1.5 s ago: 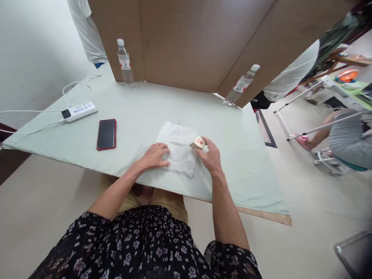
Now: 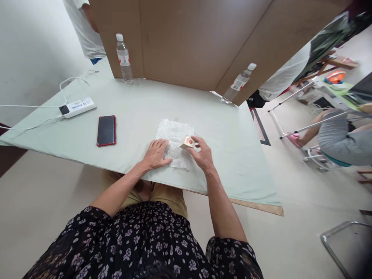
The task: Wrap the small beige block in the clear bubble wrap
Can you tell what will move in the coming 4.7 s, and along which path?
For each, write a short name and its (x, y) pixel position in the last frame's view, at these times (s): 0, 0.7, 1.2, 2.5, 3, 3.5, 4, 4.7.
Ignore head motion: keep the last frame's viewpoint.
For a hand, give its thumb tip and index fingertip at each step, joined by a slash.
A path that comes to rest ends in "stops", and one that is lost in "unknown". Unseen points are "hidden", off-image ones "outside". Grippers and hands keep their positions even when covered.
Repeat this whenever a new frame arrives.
small beige block: (188, 143) (176, 142) (176, 140) stops
left hand: (170, 160)/(169, 142) (170, 158)/(169, 140) (151, 212)/(155, 203) (158, 231)/(162, 226) (158, 226)/(162, 223) (160, 228)/(163, 224) (158, 228)/(162, 223) (158, 224)/(162, 221)
right hand: (188, 147)/(191, 137) (175, 149)/(177, 134) (175, 147)/(177, 132) stops

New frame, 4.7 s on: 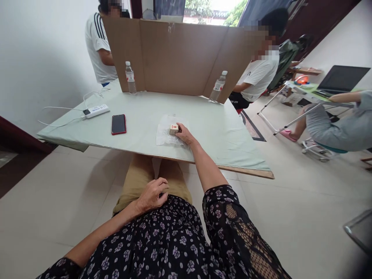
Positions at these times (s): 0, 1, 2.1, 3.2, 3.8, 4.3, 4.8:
small beige block: (174, 129) (174, 130) (176, 132) (176, 131) (177, 135) stops
clear bubble wrap sheet: (171, 130) (171, 130) (176, 130) (176, 123) (178, 126) stops
left hand: (166, 192)/(170, 190) (166, 150)/(170, 148) (167, 148)/(170, 139) (174, 128)/(172, 130) (175, 131)/(173, 133) stops
right hand: (176, 135)/(174, 124) (176, 136)/(174, 125) (179, 137)/(176, 128) (178, 128)/(179, 130) (180, 131)/(180, 133) (181, 134)/(180, 134) (178, 138)/(176, 136)

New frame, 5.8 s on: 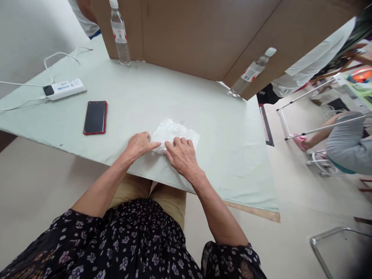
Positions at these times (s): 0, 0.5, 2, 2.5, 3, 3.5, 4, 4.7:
clear bubble wrap sheet: (174, 136) (176, 134) (183, 141) (180, 137) (178, 138) stops
left hand: (159, 143)/(150, 141) (157, 142)/(153, 143) (171, 151)/(173, 154) (172, 152)/(179, 153) (169, 152)/(177, 155) (170, 157)/(178, 156) (181, 133)/(174, 137) (173, 137)/(174, 135)
right hand: (166, 151)/(168, 146) (166, 151)/(168, 146) (184, 151)/(193, 140) (181, 146)/(190, 136) (180, 145)/(187, 136) (181, 150)/(181, 140) (176, 153)/(177, 139) (175, 152)/(171, 146)

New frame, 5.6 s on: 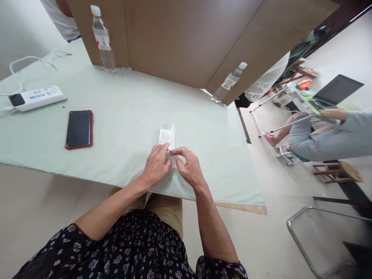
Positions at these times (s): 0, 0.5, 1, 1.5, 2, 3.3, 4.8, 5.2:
clear bubble wrap sheet: (167, 142) (169, 144) (170, 155) (170, 163) (168, 154) (168, 153) (165, 155) (164, 155)
left hand: (168, 157)/(171, 145) (168, 158)/(174, 155) (165, 158)/(164, 151) (160, 160)/(164, 156) (163, 161)/(167, 152) (169, 155)/(169, 141) (164, 150)/(166, 143) (163, 149)/(166, 146)
right hand: (178, 157)/(172, 153) (167, 138)/(171, 139) (169, 148)/(168, 150) (171, 164)/(165, 158) (172, 152)/(168, 151) (168, 159)/(170, 151) (166, 146)/(166, 146) (162, 159)/(162, 149)

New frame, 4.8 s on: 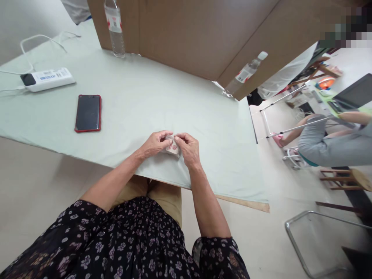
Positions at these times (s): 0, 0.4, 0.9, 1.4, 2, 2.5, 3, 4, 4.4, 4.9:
clear bubble wrap sheet: (172, 146) (171, 146) (170, 144) (171, 145) (170, 144) (171, 144) (171, 144) (172, 145) (170, 143) (175, 136)
left hand: (172, 141)/(173, 135) (170, 140)/(173, 138) (167, 140)/(170, 132) (169, 140)/(170, 132) (164, 138)/(167, 129) (163, 138)/(165, 128) (165, 142)/(167, 132) (164, 140)/(165, 129) (167, 143)/(168, 130) (171, 146)/(169, 124)
right hand: (175, 137)/(174, 137) (169, 149)/(169, 139) (168, 149)/(167, 142) (168, 148)/(167, 142) (167, 149)/(169, 139) (171, 150)/(177, 138) (169, 150)/(168, 141) (179, 147)/(176, 144) (174, 142)/(171, 143) (185, 117)/(182, 118)

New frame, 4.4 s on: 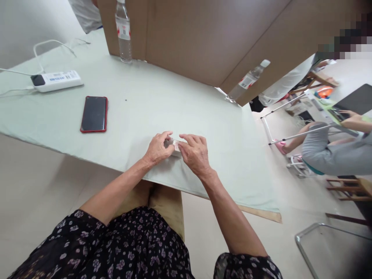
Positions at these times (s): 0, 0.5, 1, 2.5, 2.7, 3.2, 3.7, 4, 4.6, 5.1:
small beige block: (176, 147) (177, 144) (176, 141) (183, 139) (181, 139) (181, 140) (184, 145) (181, 140) (215, 145) (215, 145)
clear bubble wrap sheet: (176, 146) (181, 139) (181, 138) (185, 133) (180, 131) (178, 130) (178, 133) (179, 134) (181, 138) (180, 141)
left hand: (172, 146)/(174, 133) (177, 149)/(175, 127) (176, 149)/(176, 129) (184, 133)/(180, 131) (173, 123)/(164, 131) (180, 136)/(179, 133) unknown
right hand: (180, 145)/(177, 146) (191, 120)/(188, 121) (207, 95)/(203, 96) unknown

